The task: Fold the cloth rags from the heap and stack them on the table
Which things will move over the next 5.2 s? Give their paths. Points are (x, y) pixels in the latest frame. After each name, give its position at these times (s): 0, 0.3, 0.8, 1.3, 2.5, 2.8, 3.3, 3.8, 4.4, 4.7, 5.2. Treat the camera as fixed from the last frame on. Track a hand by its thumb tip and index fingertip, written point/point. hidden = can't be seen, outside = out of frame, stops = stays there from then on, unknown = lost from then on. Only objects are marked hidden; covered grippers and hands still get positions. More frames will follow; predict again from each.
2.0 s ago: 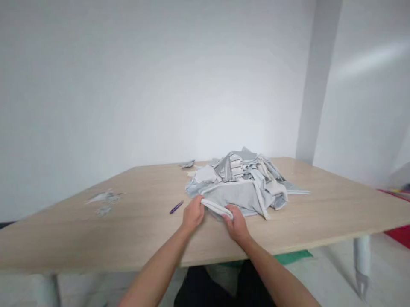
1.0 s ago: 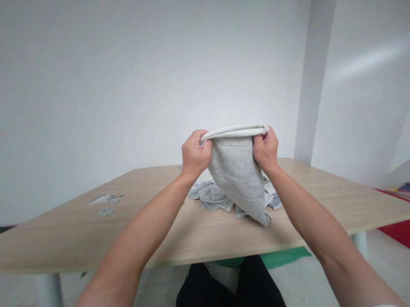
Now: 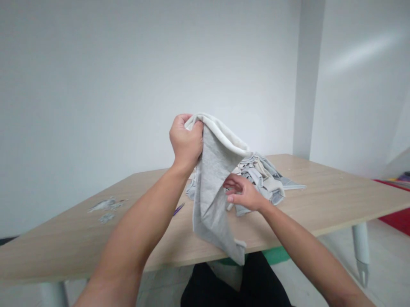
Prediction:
grey cloth rag with white edging: (215, 183) (215, 194) (217, 220) (232, 244) (236, 234) (222, 242) (226, 248) (230, 245) (222, 248) (226, 251) (220, 242)
left hand: (200, 121)/(195, 120) (208, 137)/(204, 129) (208, 165)/(200, 160) (204, 198)/(221, 200) (220, 229)/(222, 214) (211, 210)/(213, 204) (205, 213)/(206, 205) (219, 237)/(218, 210) (204, 222)/(203, 211) (204, 227)/(204, 212) (198, 219)/(199, 214)
right hand: (224, 200)/(220, 179) (204, 234)/(219, 196) (232, 196)/(225, 201) (241, 192)/(234, 193) (245, 195)/(238, 190) (238, 226)/(233, 204) (244, 221)/(239, 216) (247, 221)/(239, 211) (250, 221)/(243, 210) (254, 220)/(246, 203) (254, 217)/(245, 214)

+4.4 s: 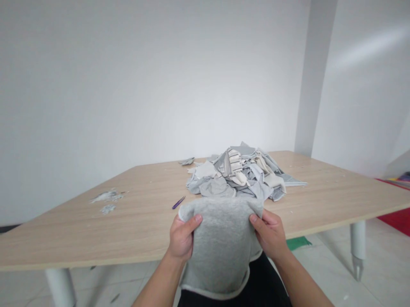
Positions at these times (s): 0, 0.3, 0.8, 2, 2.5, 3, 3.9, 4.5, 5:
grey cloth rag with white edging: (221, 243) (224, 246) (219, 237) (231, 248) (227, 235) (223, 199) (222, 207) (223, 220) (222, 215)
left hand: (203, 217)/(202, 206) (203, 222)/(203, 206) (197, 214)/(198, 209) (204, 208)/(203, 202) (203, 198)/(205, 200) (210, 175)/(209, 176) (210, 188)/(210, 188) (201, 224)/(208, 216) (205, 205)/(206, 209)
right hand: (250, 217)/(242, 206) (254, 216)/(246, 199) (254, 213)/(245, 210) (256, 205)/(252, 211) (251, 196)/(249, 201) (236, 170)/(236, 173) (232, 185)/(230, 185) (243, 215)/(236, 214) (237, 203)/(234, 204)

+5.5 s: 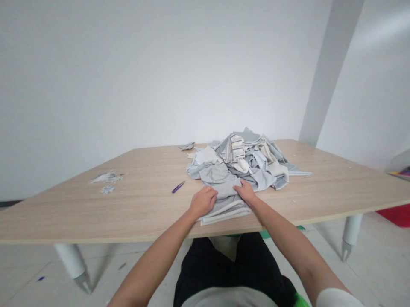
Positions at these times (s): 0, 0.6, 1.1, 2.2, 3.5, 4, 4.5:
left hand: (215, 197)/(218, 196) (226, 201)/(222, 202) (223, 196)/(222, 198) (164, 195)/(165, 198) unknown

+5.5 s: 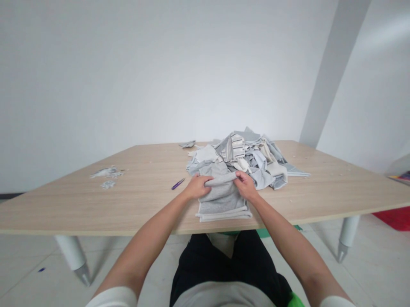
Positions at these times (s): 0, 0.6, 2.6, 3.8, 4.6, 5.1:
grey cloth rag with white edging: (222, 197) (213, 173) (217, 193) (191, 207) (176, 194) (188, 199)
left hand: (210, 190)/(214, 181) (202, 153)/(205, 151) unknown
right hand: (235, 179)/(233, 180) (241, 151)/(240, 150) (234, 182)/(233, 179) (199, 231)/(200, 216) (200, 226)/(203, 212) (206, 240)/(209, 215)

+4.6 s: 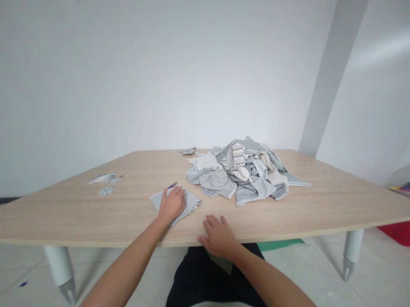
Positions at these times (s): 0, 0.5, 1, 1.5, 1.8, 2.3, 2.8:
grey cloth rag with white edging: (178, 205) (191, 210) stops
grey cloth rag with white underside: (217, 182) (221, 179) (227, 175) (229, 170) (227, 168) (230, 150) (215, 155)
left hand: (185, 198)/(187, 193) (231, 192)/(226, 193) (214, 164)/(214, 164) (203, 134)/(206, 136) (203, 126)/(205, 129) (188, 121)/(190, 117) (172, 96)/(175, 101)
right hand: (199, 239)/(203, 222) (205, 253)/(209, 226) (214, 244)/(218, 223) (231, 200)/(246, 184) (232, 168)/(229, 167) (264, 97)/(257, 103) (247, 114)/(241, 121)

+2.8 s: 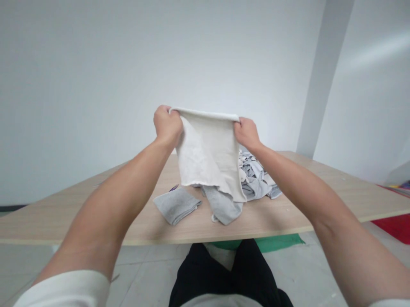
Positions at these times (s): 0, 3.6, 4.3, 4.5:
grey cloth rag with white underside: (210, 158) (219, 229) (222, 236) (222, 236)
left hand: (173, 109)/(176, 112) (172, 247)/(175, 251) (188, 251)/(183, 244) (192, 239)/(181, 235)
right hand: (237, 121)/(233, 127) (273, 232)/(276, 245) (269, 240)/(269, 245) (264, 234)/(264, 242)

